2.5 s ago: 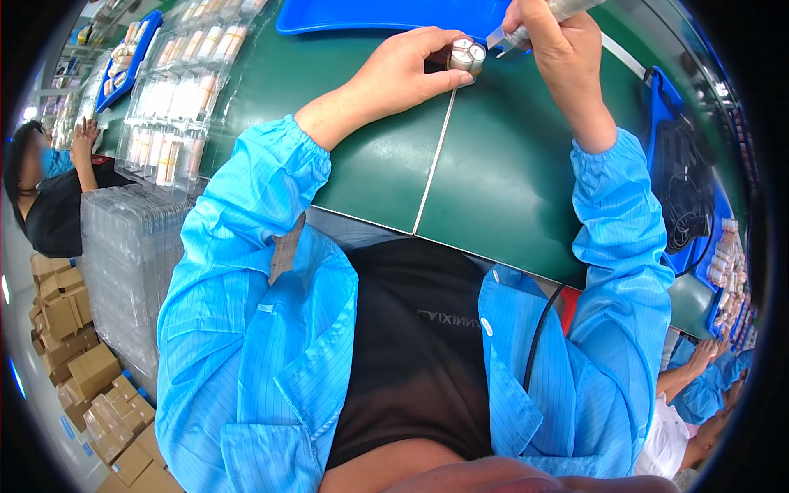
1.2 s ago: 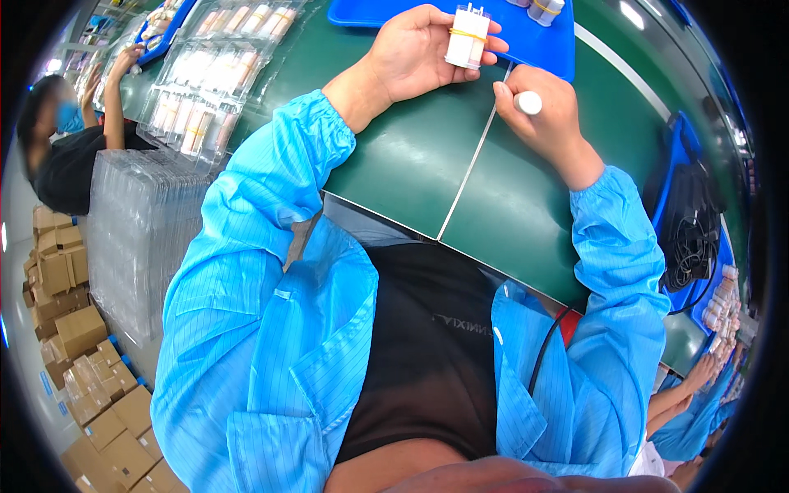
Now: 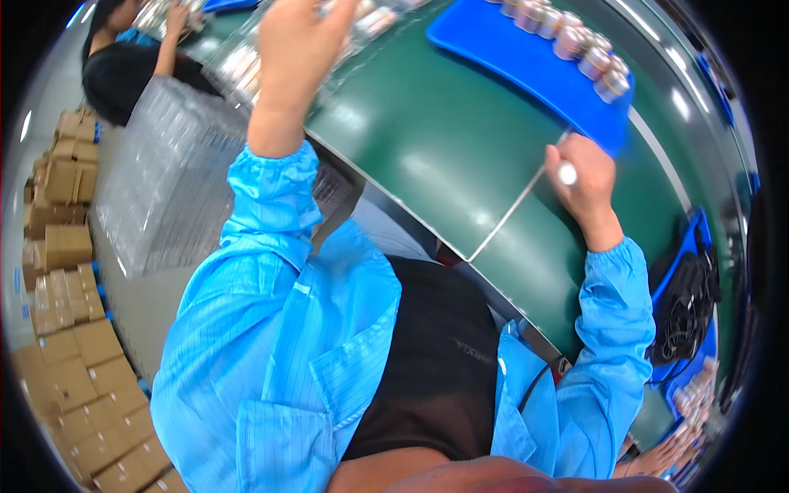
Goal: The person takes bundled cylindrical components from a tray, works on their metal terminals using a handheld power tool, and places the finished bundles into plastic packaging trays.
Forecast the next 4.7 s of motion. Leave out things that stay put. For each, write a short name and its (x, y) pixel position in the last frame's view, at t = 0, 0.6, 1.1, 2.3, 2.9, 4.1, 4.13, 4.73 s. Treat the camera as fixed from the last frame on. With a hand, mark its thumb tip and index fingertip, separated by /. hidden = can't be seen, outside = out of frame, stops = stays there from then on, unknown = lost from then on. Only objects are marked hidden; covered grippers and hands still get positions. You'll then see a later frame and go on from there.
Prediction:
white-handled metal hand tool: (567, 173) (546, 175) (611, 142) (643, 142) (634, 140) (638, 140) (636, 139) (622, 134)
rubber-banded bundle of cylindrical cells: hidden hidden (556, 81) (561, 146) (563, 143) (557, 139) (558, 138) (563, 139)
left hand: outside (529, 14)/outside (560, 83)/(569, 65) (554, 155)/(576, 133) (559, 162)/(571, 130) (556, 162)/(561, 117) (557, 161)/(563, 117) (560, 158)/(572, 127)
right hand: (547, 146)/(563, 157) (536, 150)/(556, 160) (585, 125)/(585, 140) (633, 118)/(621, 139) (618, 117)/(608, 138) (628, 115)/(616, 135) (626, 115)/(615, 135) (615, 118)/(603, 135)

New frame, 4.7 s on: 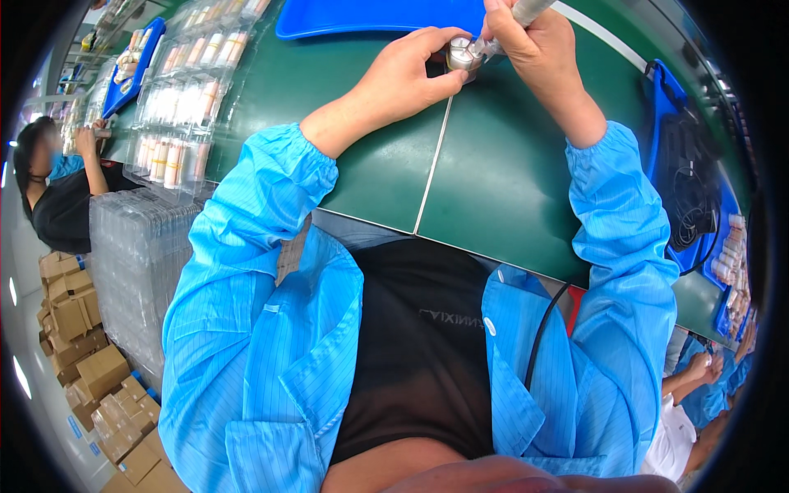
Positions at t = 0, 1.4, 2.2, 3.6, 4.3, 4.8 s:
white-handled metal hand tool: (518, 17) (445, 130) (560, 10) (530, 12) (448, 135) (458, 128)
rubber-banded bundle of cylindrical cells: (464, 57) (389, 13) (460, 59) (457, 58) (416, 24) (388, 14)
left hand: (469, 78)/(468, 40) (360, 3)/outside (457, 82)/(464, 44) (456, 79)/(463, 46) (396, 12)/(444, 9) (392, 15)/outside
right hand: (498, 4)/(499, 30) (432, 102)/(458, 99) outside/(531, 16) outside/(505, 27) (435, 106)/(464, 102) (437, 104)/(462, 99)

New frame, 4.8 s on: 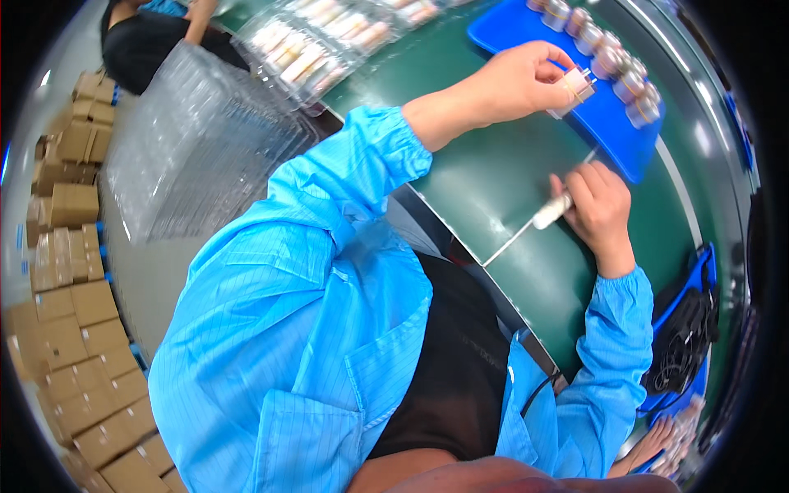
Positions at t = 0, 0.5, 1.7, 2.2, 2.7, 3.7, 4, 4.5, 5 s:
white-handled metal hand tool: (558, 206) (558, 201) (542, 205) (666, 167) (652, 169) (667, 171) (671, 172) (650, 165) (650, 165)
rubber-banded bundle of cylindrical cells: (571, 91) (275, 32) hidden hidden hidden hidden hidden hidden hidden
rubber-banded bundle of cylindrical cells: (538, 4) (538, 4) hidden (590, 141) (591, 164) stops
left hand: (578, 97)/(574, 79) (277, 32)/(269, 23) outside (578, 153)/(596, 126) (579, 180)/(595, 149) (576, 170)/(597, 147) (577, 184)/(587, 139) (577, 180)/(589, 148) (578, 178)/(588, 149)
right hand: (554, 178)/(575, 188) (553, 175)/(574, 184) (548, 180)/(572, 192) (651, 138)/(634, 154) (638, 146)/(627, 166) (654, 144)/(640, 166) (661, 148)/(647, 165) (635, 143)/(625, 164) (630, 139)/(622, 161)

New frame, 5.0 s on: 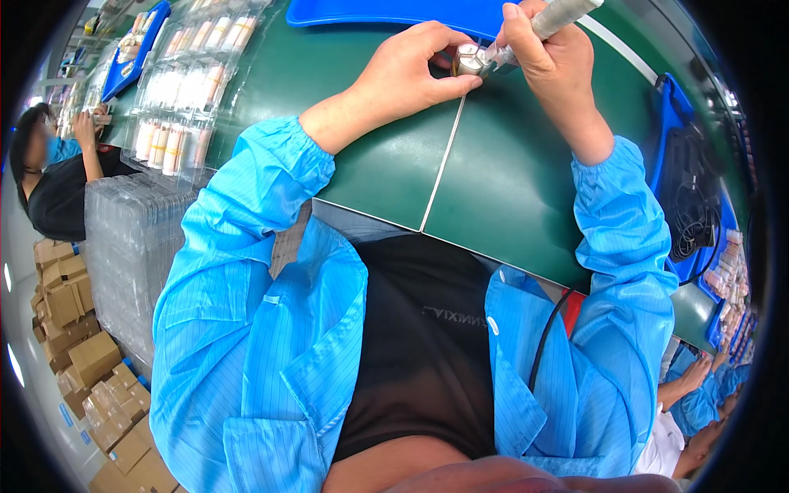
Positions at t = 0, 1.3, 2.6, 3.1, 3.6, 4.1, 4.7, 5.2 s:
white-handled metal hand tool: (542, 25) (535, 22) (438, 153) (447, 136) (449, 134) (442, 146) (433, 149) (584, 22)
rubber-banded bundle of cylindrical cells: (470, 62) (471, 61) (390, 11) (238, 30) (147, 126) hidden hidden hidden
rubber-banded bundle of cylindrical cells: outside outside outside outside outside outside outside (464, 47)
left hand: (476, 86)/(470, 49) (476, 84)/(475, 44) outside (223, 32)/(239, 12) (152, 122)/(143, 120) outside outside (470, 64)/(470, 28)
right hand: (500, 12)/(509, 40) (508, 10)/(511, 37) (437, 117)/(462, 115) (441, 109)/(461, 105) (438, 110)/(464, 105) (444, 115)/(466, 113) (440, 119)/(456, 115) (548, 6)/(540, 23)

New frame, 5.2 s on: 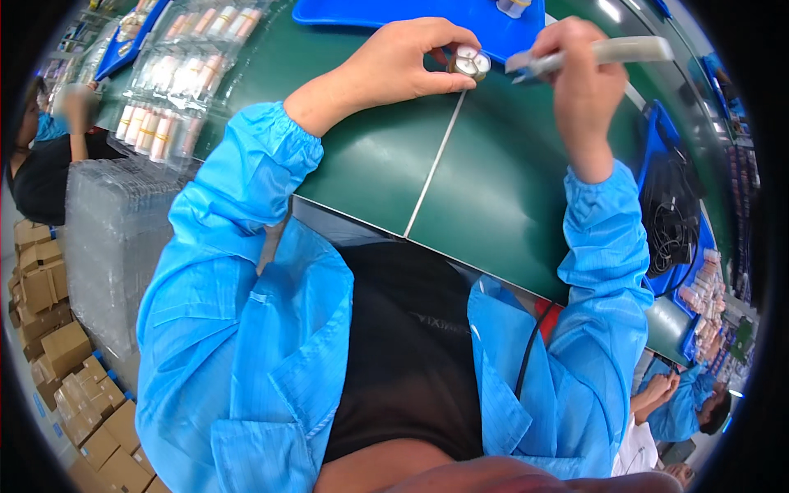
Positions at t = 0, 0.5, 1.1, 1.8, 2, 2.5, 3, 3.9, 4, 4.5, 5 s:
white-handled metal hand tool: (588, 54) (560, 61) (554, 56) (565, 51) (557, 52) (550, 49) (584, 45) (549, 44) (548, 43) (443, 148) (420, 168)
rubber-banded bundle of cylindrical cells: (469, 64) (477, 80) (476, 79) (471, 77) (475, 78) (474, 73) (472, 74) (472, 71) (475, 71) (430, 21) (429, 20)
left hand: (472, 81)/(477, 47) (479, 102)/(490, 66) (476, 100)/(490, 63) (474, 100)/(477, 59) (479, 102)/(488, 58) (479, 94)/(489, 58) (474, 97)/(491, 56) (475, 91)/(487, 65) (477, 92)/(488, 66) (423, 2)/(453, 3) outside/(456, 7)
right hand: (556, 36)/(545, 50) (530, 42)/(521, 61) (521, 40)/(516, 65) (542, 29)/(533, 52) (526, 31)/(523, 55) (531, 39)/(524, 60) (566, 22)/(554, 46) (526, 25)/(521, 52) (524, 26)/(522, 52) (446, 116)/(466, 115) (442, 142)/(453, 142)

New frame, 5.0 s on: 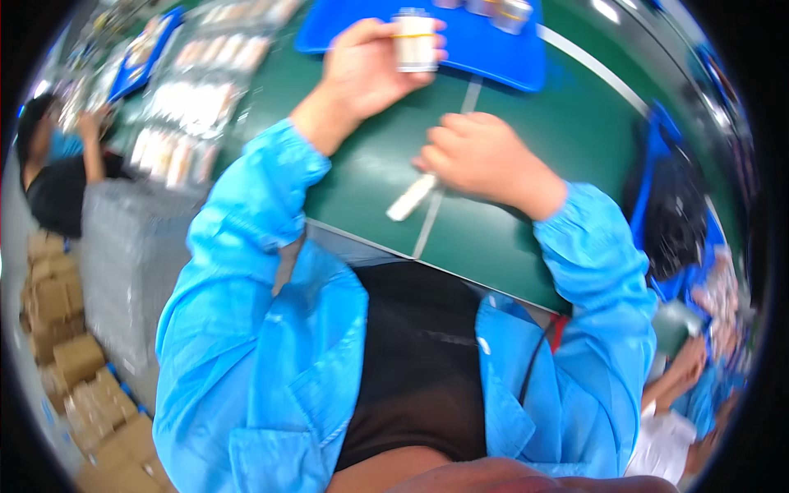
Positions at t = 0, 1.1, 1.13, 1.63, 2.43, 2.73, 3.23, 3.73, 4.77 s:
white-handled metal hand tool: (419, 190) (426, 181) (425, 180) (429, 172) (434, 174) (424, 154) (562, 207) (611, 200) hidden
rubber-banded bundle of cylindrical cells: (415, 42) hidden hidden (136, 131) hidden hidden hidden hidden hidden
left hand: (386, 24)/(439, 26) (160, 75)/(160, 49) (138, 91)/(135, 70) (136, 127)/(127, 130) (135, 122)/(128, 115) unknown
right hand: (439, 162)/(448, 161) (425, 157)/(449, 152) (425, 156)/(449, 151) (425, 151)/(449, 146) (430, 151)/(450, 148) (428, 139)/(443, 131) (555, 160)/(583, 177) (606, 154)/(622, 171) unknown

